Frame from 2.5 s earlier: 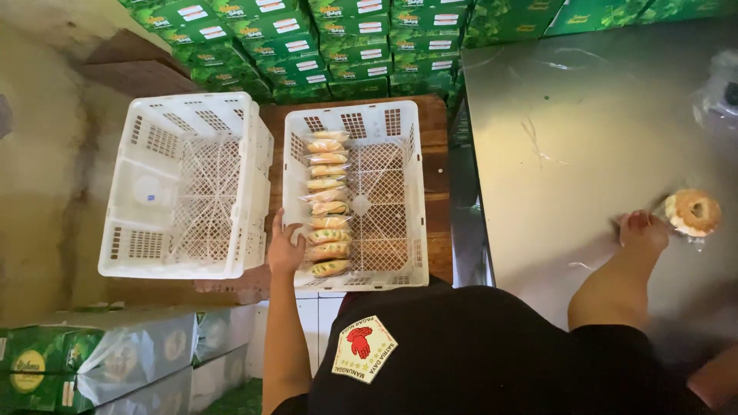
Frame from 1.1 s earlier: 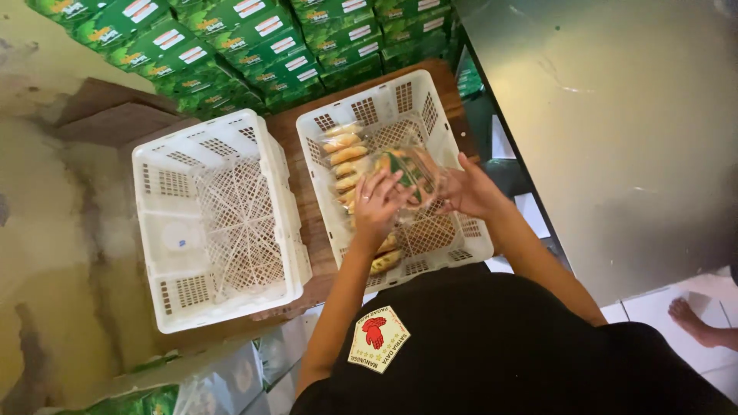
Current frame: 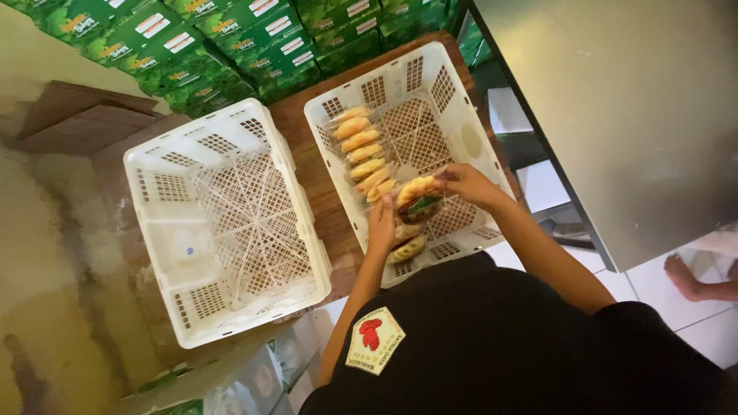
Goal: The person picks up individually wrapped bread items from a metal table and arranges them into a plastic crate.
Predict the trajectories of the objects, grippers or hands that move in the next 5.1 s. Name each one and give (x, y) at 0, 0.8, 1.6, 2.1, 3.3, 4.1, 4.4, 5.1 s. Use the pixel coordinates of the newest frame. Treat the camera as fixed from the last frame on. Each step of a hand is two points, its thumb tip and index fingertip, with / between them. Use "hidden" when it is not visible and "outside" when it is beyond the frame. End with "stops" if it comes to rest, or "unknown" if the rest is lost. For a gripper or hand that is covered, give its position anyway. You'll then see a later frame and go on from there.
wrapped ring-shaped bread: (419, 197) (404, 99) (392, 98) stops
left hand: (387, 199)/(394, 191) (364, 221)/(340, 205) (363, 221)/(347, 207) (363, 224)/(348, 210) (360, 222)/(349, 219) stops
right hand: (436, 184)/(433, 180) (424, 85)/(422, 78) (419, 113)/(421, 103) (421, 223)/(418, 217) (483, 167)/(478, 153) stops

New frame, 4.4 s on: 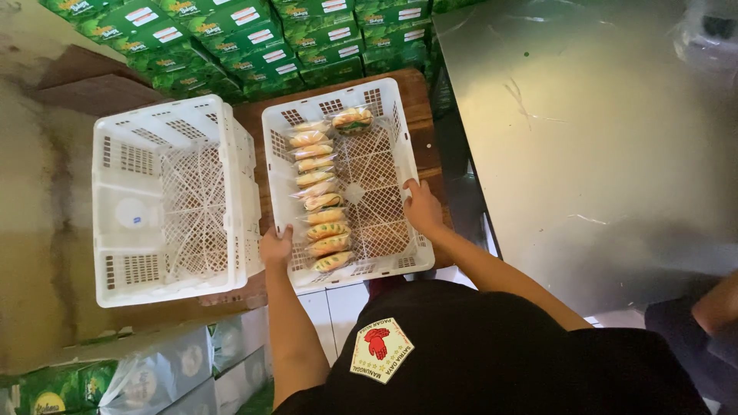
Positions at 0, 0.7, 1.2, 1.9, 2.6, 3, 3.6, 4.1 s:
wrapped ring-shaped bread: hidden hidden hidden hidden hidden (593, 169) (593, 169) (610, 166)
left hand: (290, 225)/(282, 226) (291, 225)/(284, 226) (294, 226)/(288, 223) (294, 227)/(289, 218) (294, 228)/(290, 219) (290, 230)/(272, 208) (291, 229)/(271, 210) (293, 228)/(285, 226)
right hand: (409, 199)/(406, 187) (408, 199)/(406, 187) (408, 199)/(404, 187) (405, 199)/(401, 187) (406, 199)/(402, 187) (400, 201)/(401, 182) (426, 189)/(427, 182) (585, 173)/(627, 158)

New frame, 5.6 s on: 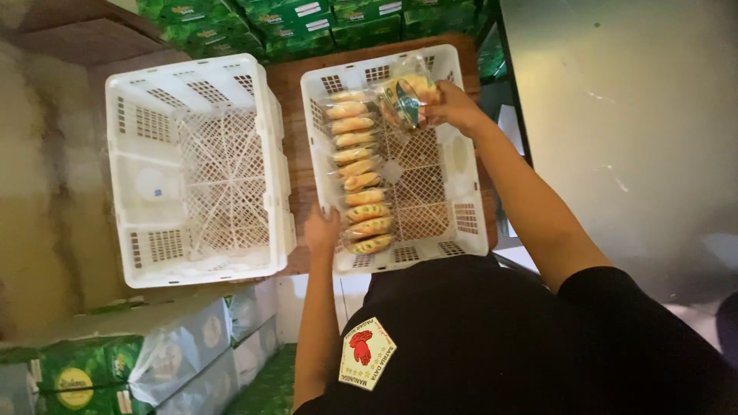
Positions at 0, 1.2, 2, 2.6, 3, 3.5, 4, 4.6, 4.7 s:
left hand: (335, 207)/(324, 204) (336, 206)/(329, 205) (334, 207)/(328, 204) (336, 207)/(329, 205) (339, 185)/(321, 170) (375, 99)/(365, 84) (374, 98)/(370, 85) (378, 98)/(375, 95) (376, 98)/(375, 95)
right hand: (422, 110)/(427, 90) (422, 108)/(416, 89) (398, 119)/(435, 103) (393, 115)/(433, 101) (424, 104)/(445, 90) (430, 86)/(433, 92) (432, 83)/(433, 92) (408, 121)/(409, 122) (409, 122)/(408, 122)

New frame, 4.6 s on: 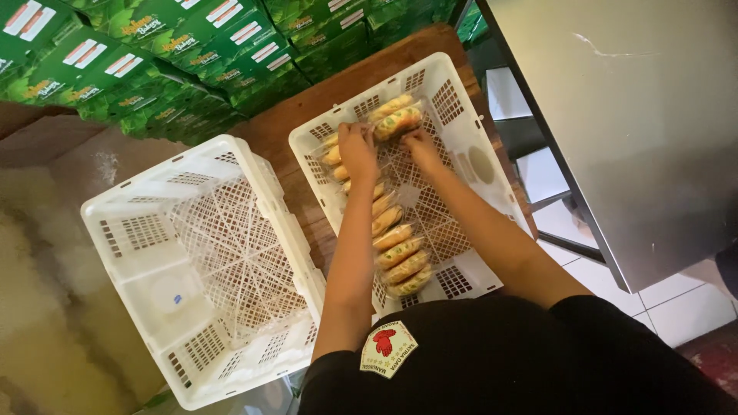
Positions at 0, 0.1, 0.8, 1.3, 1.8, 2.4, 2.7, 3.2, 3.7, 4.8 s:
wrapped ring-shaped bread: hidden hidden (734, 108) (734, 108) outside (702, 90) (606, 118) (454, 207) (411, 152) (398, 148)
left hand: (369, 129)/(365, 126) (367, 129)/(364, 126) (363, 207)/(359, 197) (380, 246)/(374, 231) (415, 272)/(399, 258) (427, 276)/(412, 265) (438, 248)/(423, 234) (437, 229)/(428, 230) (387, 264)/(385, 249) (394, 268)/(391, 257)
right hand: (404, 136)/(405, 135) (405, 137)/(404, 136) (453, 189)/(450, 191) (566, 173)/(565, 163) (684, 144)/outside (686, 109)/(696, 99) (634, 141)/(615, 132) (486, 223)/(465, 208) (423, 167)/(419, 138) (405, 157)/(404, 120)

